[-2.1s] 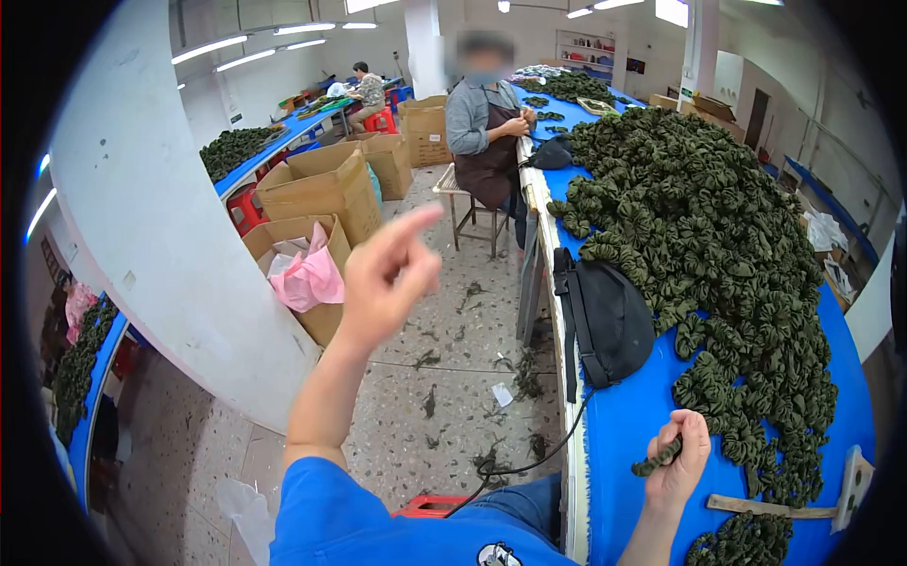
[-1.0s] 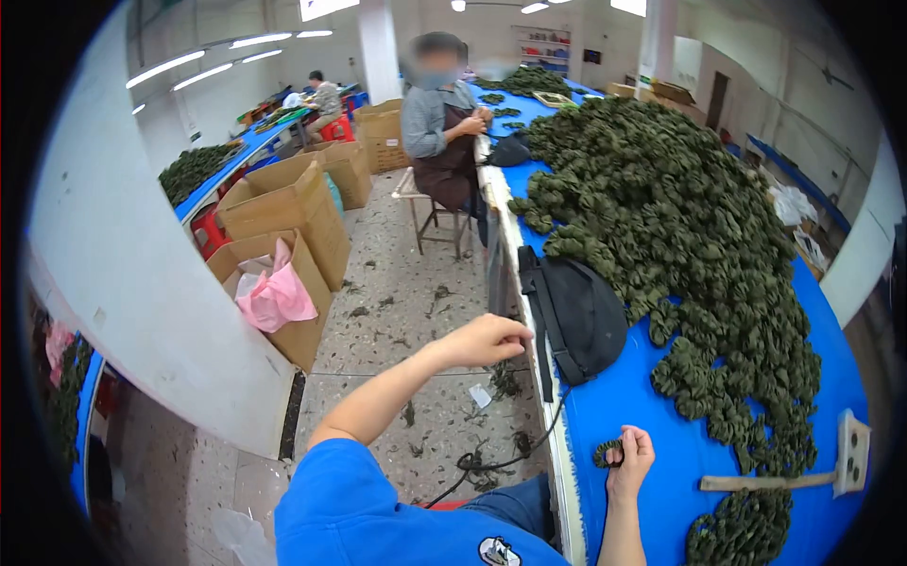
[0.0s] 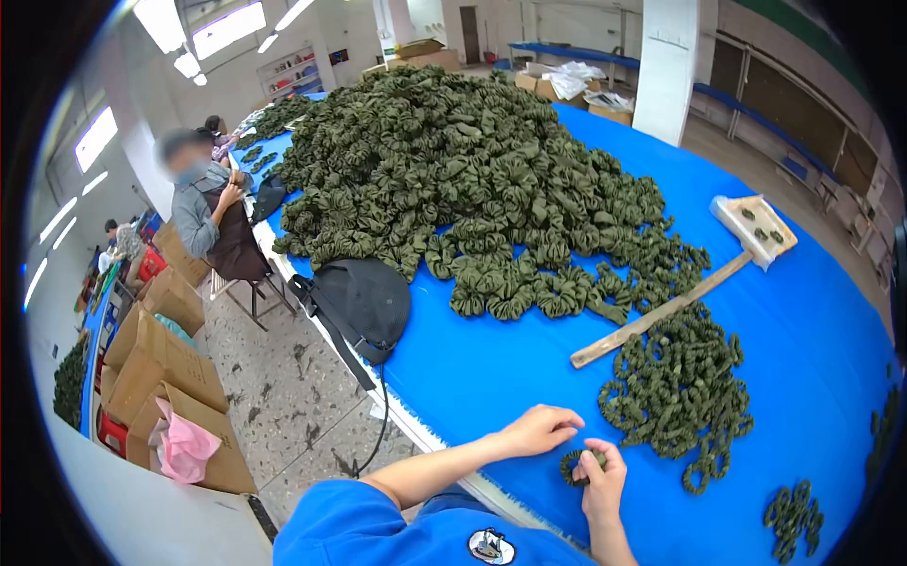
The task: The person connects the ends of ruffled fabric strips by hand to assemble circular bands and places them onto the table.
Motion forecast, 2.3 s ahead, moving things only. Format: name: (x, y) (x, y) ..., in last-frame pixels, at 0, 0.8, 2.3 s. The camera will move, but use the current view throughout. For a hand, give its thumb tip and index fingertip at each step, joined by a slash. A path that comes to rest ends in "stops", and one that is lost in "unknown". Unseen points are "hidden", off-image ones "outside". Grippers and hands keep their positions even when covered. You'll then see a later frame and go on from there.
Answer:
dark green ruffled fabric band: (578, 467) (613, 446) (605, 463)
left hand: (570, 429)/(579, 421) (621, 438)/(628, 433) (613, 447)/(617, 445)
right hand: (582, 454)/(585, 442) (613, 453)/(620, 434) (619, 449)/(625, 441)

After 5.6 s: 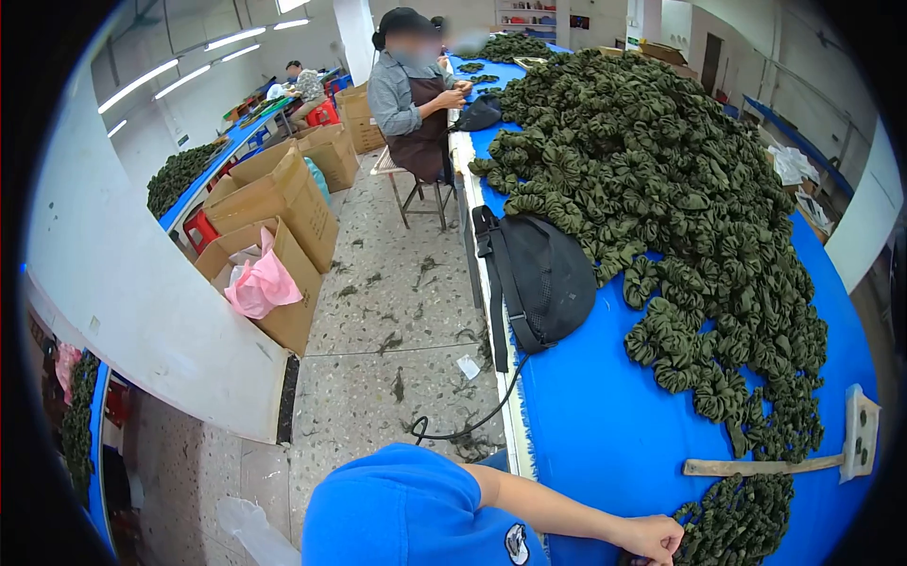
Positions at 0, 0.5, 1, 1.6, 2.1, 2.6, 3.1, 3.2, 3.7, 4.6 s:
dark green ruffled fabric band: (636, 558) (638, 561) (647, 564) outside (642, 565) (646, 559) (638, 564) outside hidden hidden
left hand: (667, 565)/(659, 561) (666, 561)/(662, 559) (666, 560)/(672, 559) (666, 564)/(672, 562) (661, 551)/(667, 548) (529, 152)/(532, 139) (557, 440)/(567, 438) (572, 451)/(581, 449) outside (760, 428)/(772, 369)
right hand: outside outside outside/(670, 561) outside/(668, 565) (662, 562)/(666, 555) (657, 555)/(659, 551) (649, 563)/(655, 558) outside/(656, 564) unknown

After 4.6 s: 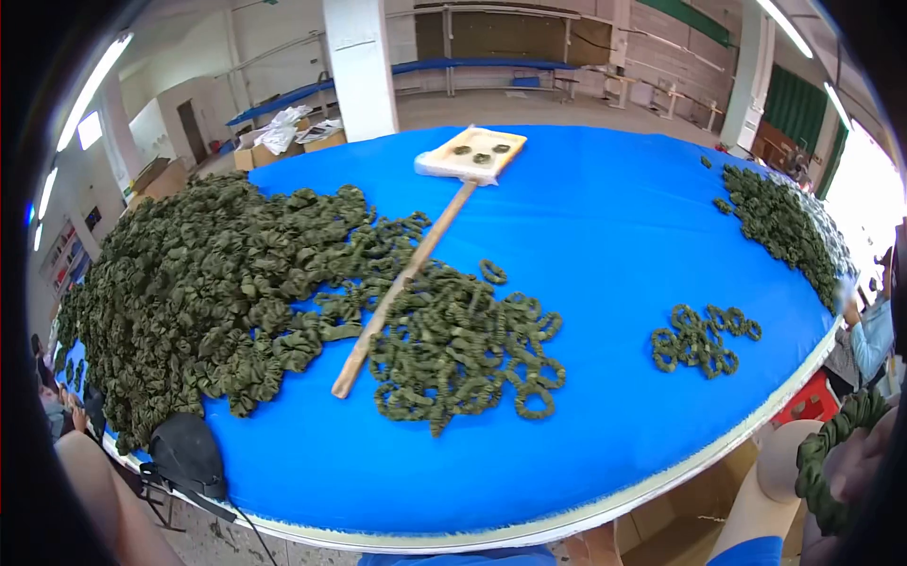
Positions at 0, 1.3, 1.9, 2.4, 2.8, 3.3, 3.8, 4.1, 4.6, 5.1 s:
dark green ruffled fabric band: (839, 460) outside outside outside outside (489, 539) (489, 540) (495, 541) outside outside
left hand: (115, 432)/(102, 414) (160, 487)/(144, 471) outside (196, 564)/(201, 554) unknown

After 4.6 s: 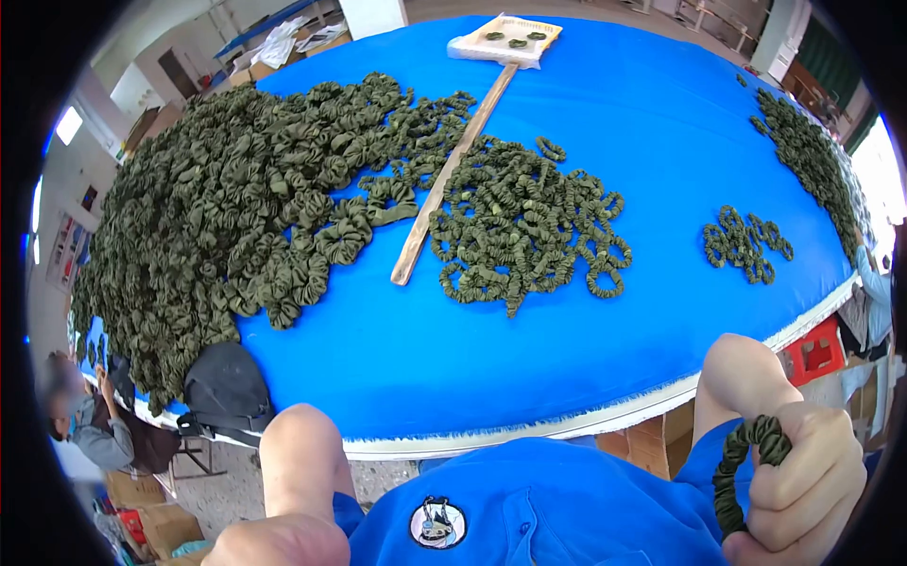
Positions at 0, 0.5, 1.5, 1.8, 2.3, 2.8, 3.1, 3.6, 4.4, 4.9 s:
dark green ruffled fabric band: (745, 467) (712, 471) hidden hidden (574, 244) (482, 218) (479, 210) (486, 222) (479, 255) (483, 246)
left hand: outside outside outside (287, 531)/(294, 546) (403, 333)/(407, 305) (473, 229)/(480, 218) (461, 226)/(470, 212) (466, 228)/(474, 212) (456, 237)/(451, 239) (451, 227)/(457, 224)
right hand: outside outside (682, 267)/(652, 276) (706, 259)/(683, 263) (612, 189)/(574, 182) (530, 202)/(512, 192) (494, 231)/(491, 218) (503, 232)/(503, 215) (493, 258)/(498, 247) (511, 225)/(503, 218)

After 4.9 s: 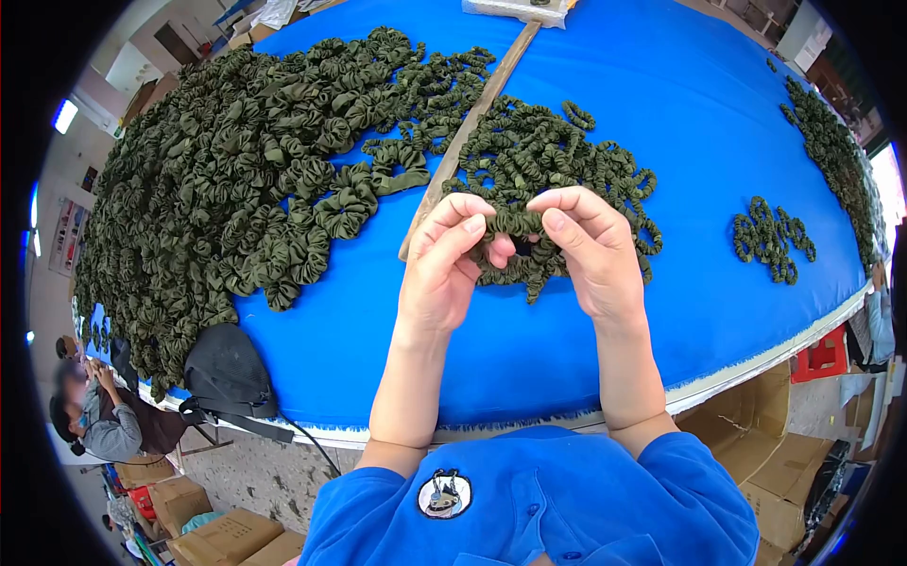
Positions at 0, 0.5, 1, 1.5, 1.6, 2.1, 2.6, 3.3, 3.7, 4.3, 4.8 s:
dark green ruffled fabric band: (513, 241) (494, 266) (504, 270) (502, 272) (500, 263) (496, 271) (512, 264) (515, 271) (500, 254) (499, 220) (514, 262)
left hand: (475, 215)/(482, 211) (498, 230)/(496, 225) (484, 244)/(486, 236) (467, 243)/(472, 240) (463, 234)/(471, 233) (484, 248)/(486, 252) (473, 239)/(483, 227) (492, 223)/(504, 226) (479, 217)/(478, 217) (447, 202)/(468, 186) (500, 229)/(501, 226)
right hand: (549, 216)/(539, 207) (512, 246)/(509, 241) (509, 254)/(507, 247) (532, 248)/(532, 236) (534, 244)/(530, 229) (522, 252)/(505, 237) (540, 232)/(535, 226) (528, 243)/(523, 222) (518, 250)/(521, 234) (555, 201)/(536, 190) (518, 256)/(520, 242)

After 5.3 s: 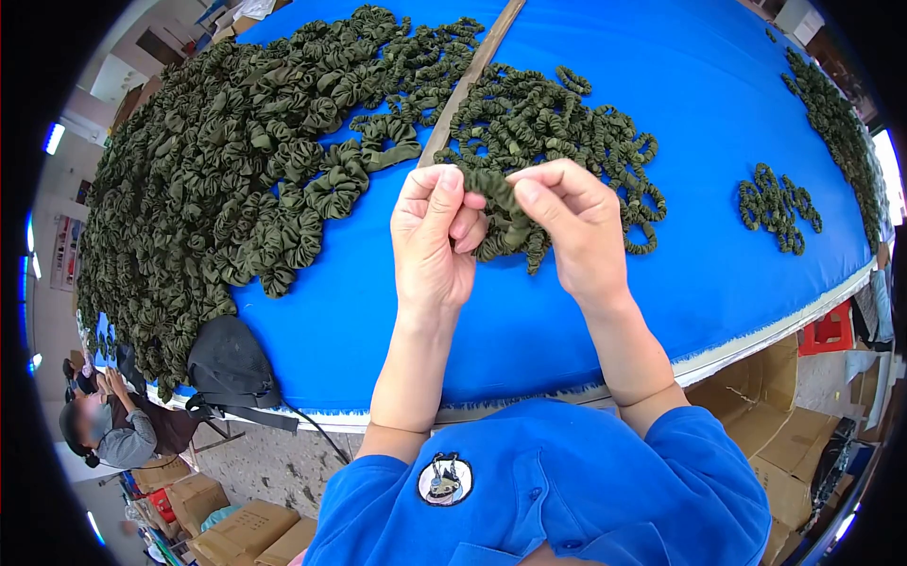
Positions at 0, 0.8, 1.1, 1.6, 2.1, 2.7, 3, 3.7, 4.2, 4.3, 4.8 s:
dark green ruffled fabric band: (492, 209) (494, 218) (491, 220) (486, 222) (483, 228) (481, 230) (472, 233) (488, 208) (482, 194) (479, 170) (493, 174)
left hand: (453, 179)/(451, 171) (472, 181)/(483, 177) (464, 177)/(477, 178) (471, 181)/(472, 190) (479, 183)/(474, 195) (474, 177)/(473, 196) (447, 174)/(453, 192) (452, 178)/(461, 176) (427, 171)/(452, 160) (423, 170)/(446, 155) (423, 171)/(441, 148)
right hand: (518, 203)/(512, 187) (520, 206)/(519, 194) (522, 207)/(524, 194) (514, 210)/(514, 206) (515, 211)/(512, 207) (515, 212)/(511, 204) (512, 230)/(515, 218) (503, 209)/(511, 187) (519, 177)/(515, 168) (532, 160)/(525, 155) (530, 174)/(528, 164)

